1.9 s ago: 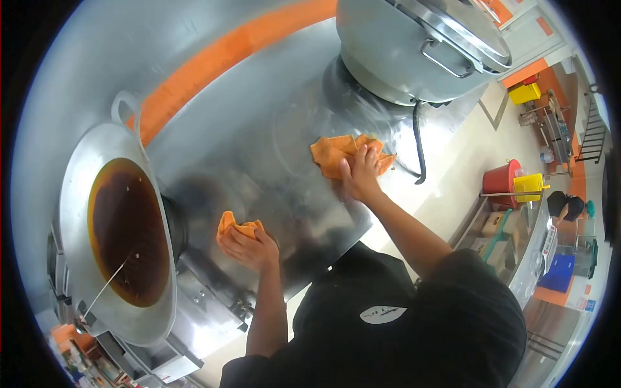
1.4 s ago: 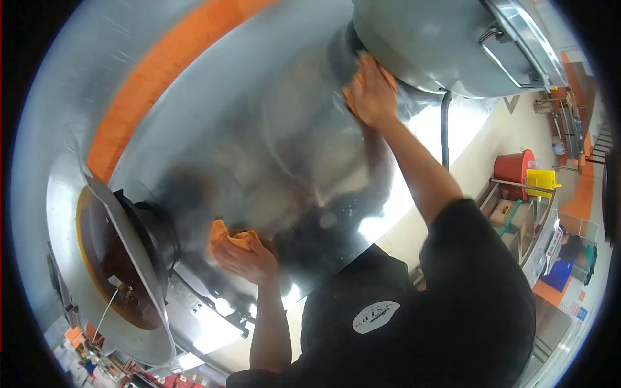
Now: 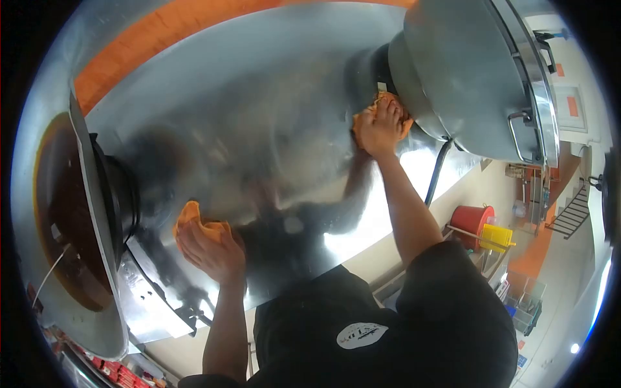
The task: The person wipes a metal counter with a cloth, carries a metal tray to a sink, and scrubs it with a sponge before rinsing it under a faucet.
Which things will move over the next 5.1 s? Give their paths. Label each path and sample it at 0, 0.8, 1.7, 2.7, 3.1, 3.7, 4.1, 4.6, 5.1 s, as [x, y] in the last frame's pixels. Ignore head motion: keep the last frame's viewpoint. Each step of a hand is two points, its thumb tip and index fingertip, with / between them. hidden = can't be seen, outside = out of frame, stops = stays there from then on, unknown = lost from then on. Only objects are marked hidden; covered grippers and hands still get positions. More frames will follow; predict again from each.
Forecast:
bright orange cloth: [197, 223] [199, 224] [192, 229] [192, 228] [193, 228] [193, 229] [193, 226] [194, 163] [329, 19]
darker orange cloth: [384, 118] [364, 72] [422, 23] [399, 54] [397, 58] [429, 69] [316, 97] [380, 43] [393, 155]
left hand: [218, 224]/[191, 218] [221, 224]/[193, 217] [218, 229]/[187, 225] [215, 228]/[184, 224] [216, 228]/[187, 224] [216, 230]/[186, 224] [217, 224]/[180, 226] [207, 172]/[181, 158] [336, 29]/[332, 13]
right hand: [369, 108]/[385, 95] [357, 63]/[367, 52] [415, 49]/[415, 29] [388, 79]/[393, 67] [389, 73]/[392, 55] [419, 90]/[412, 71] [278, 103]/[283, 80] [359, 15]/[386, 20] [367, 172]/[384, 151]

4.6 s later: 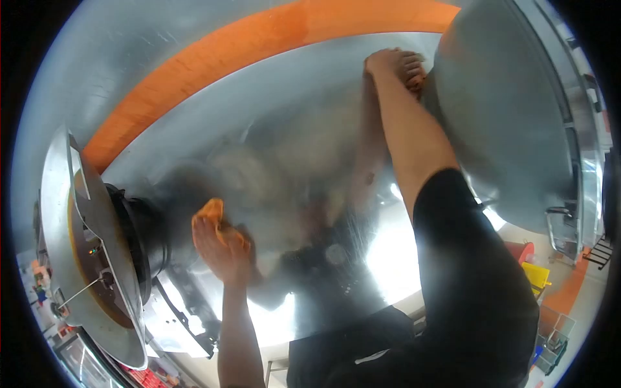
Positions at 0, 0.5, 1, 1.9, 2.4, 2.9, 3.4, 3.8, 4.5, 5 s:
bright orange cloth: [217, 221] [356, 57] [427, 42] [446, 217] [423, 170] [444, 193] [444, 231] [367, 339] [282, 324] [187, 176]
darker orange cloth: [415, 80] [425, 214] [431, 214] [423, 266] [415, 264] [417, 261] [418, 272] [402, 282] stops
left hand: [229, 231]/[205, 215] [364, 69]/[358, 48] [420, 56]/[429, 48] [449, 235]/[459, 218] [421, 189]/[432, 170] [438, 210]/[449, 194] [447, 236]/[456, 225] [361, 357]/[359, 336] [272, 345]/[243, 327] [280, 387]/[271, 380]
right hand: [390, 47]/[420, 52] [395, 234]/[415, 211] [396, 230]/[415, 212] [391, 277]/[407, 255] [390, 282]/[405, 260] [390, 279]/[405, 257] [390, 284]/[403, 262] [376, 326]/[365, 322] [337, 325]/[342, 308] [169, 180]/[162, 157]

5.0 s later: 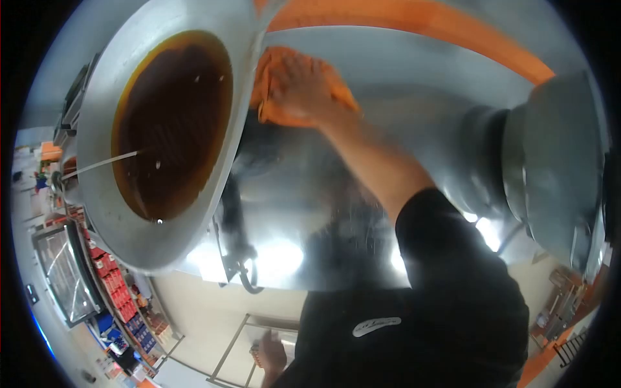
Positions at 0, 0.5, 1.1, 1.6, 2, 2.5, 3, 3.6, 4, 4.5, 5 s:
bright orange cloth: [296, 89] [430, 74] [233, 59] [436, 66] [313, 279] [299, 276] [197, 233] [209, 268] [203, 203] [219, 274] [284, 288]
left hand: [276, 338]/[270, 328] [279, 350]/[277, 344] [288, 349]/[287, 345] [308, 363]/[308, 358] [301, 353]/[302, 348] [304, 361]/[304, 358] [311, 359]/[314, 354] [320, 362]/[324, 359] [329, 368]/[332, 366] [323, 362]/[325, 359] [309, 353]/[311, 351]
right hand: [277, 83]/[277, 62] [408, 68]/[416, 50] [213, 64]/[213, 58] [419, 51]/[424, 44] [319, 294]/[305, 278] [295, 288]/[281, 276] [194, 238]/[185, 221] [202, 272]/[194, 262] [194, 208]/[190, 187] [226, 283]/[216, 273] [286, 287]/[281, 270]

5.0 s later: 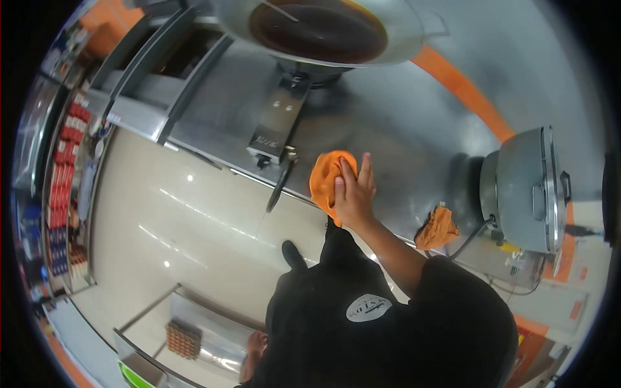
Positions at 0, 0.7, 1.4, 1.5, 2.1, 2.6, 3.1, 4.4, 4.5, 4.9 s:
bright orange cloth: [333, 181] [444, 100] [412, 138] [451, 164] [428, 181] [404, 184] [375, 145] [426, 248] [435, 292] [462, 222]
darker orange cloth: [438, 228] [438, 228] [438, 228] [438, 228] [407, 256] [228, 316] [262, 318] [250, 287] [253, 287] [300, 318]
left hand: [260, 329]/[262, 327] [265, 318]/[262, 307] [254, 262]/[253, 259] [294, 257]/[292, 252] [392, 259]/[403, 252] [235, 308]/[231, 307] [262, 317]/[257, 318] [259, 282]/[255, 289] [259, 285]/[255, 289] [314, 311]/[306, 311]
right hand: [338, 179]/[342, 161] [442, 91]/[447, 92] [411, 149]/[417, 138] [448, 171]/[454, 165] [420, 187]/[433, 175] [407, 195]/[416, 178] [364, 148]/[373, 135] [432, 265]/[426, 263] [451, 293]/[448, 284] [455, 228]/[459, 215]

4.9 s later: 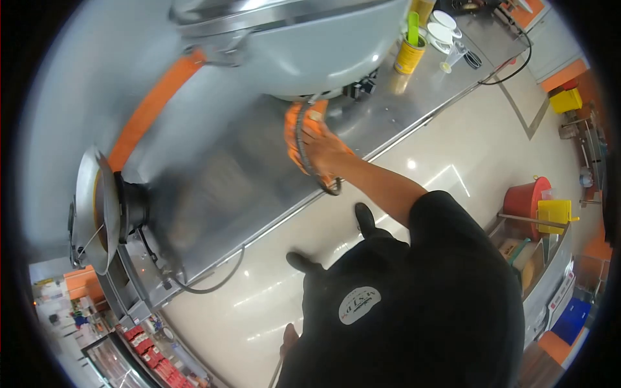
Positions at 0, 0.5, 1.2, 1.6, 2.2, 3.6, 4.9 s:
bright orange cloth: [306, 134] [402, 100] [350, 163] [251, 179] [184, 255] [374, 110] [399, 82]
darker orange cloth: [290, 336] [336, 348] [381, 355] [315, 339] [262, 321] [331, 281] [456, 76]
left hand: [294, 324]/[295, 325] [332, 336]/[332, 335] [381, 339]/[381, 334] [333, 333]/[336, 329] [288, 330]/[298, 333] [324, 288]/[319, 287] [437, 116]/[429, 118]
right hand: [303, 152]/[294, 134] [383, 107]/[388, 89] [372, 135]/[353, 122] [239, 192]/[235, 169] [176, 257]/[177, 265] [363, 119]/[355, 104] [404, 95]/[391, 85]

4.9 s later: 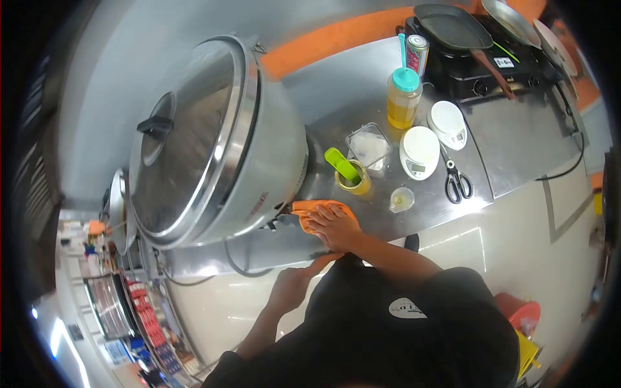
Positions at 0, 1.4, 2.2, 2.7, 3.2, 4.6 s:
bright orange cloth: [320, 216] [485, 210] [497, 136] [497, 136] [497, 136] hidden
darker orange cloth: [320, 264] [361, 276] [439, 325] [487, 347] hidden [206, 343]
left hand: [310, 276]/[310, 272] [356, 284]/[354, 281] [440, 326]/[437, 331] [482, 341]/[484, 338] [466, 334]/[468, 331] [236, 369]/[235, 366]
right hand: [319, 231]/[310, 218] [497, 212]/[500, 198] [462, 159]/[454, 137] [439, 199]/[429, 189] outside [197, 339]/[201, 341]

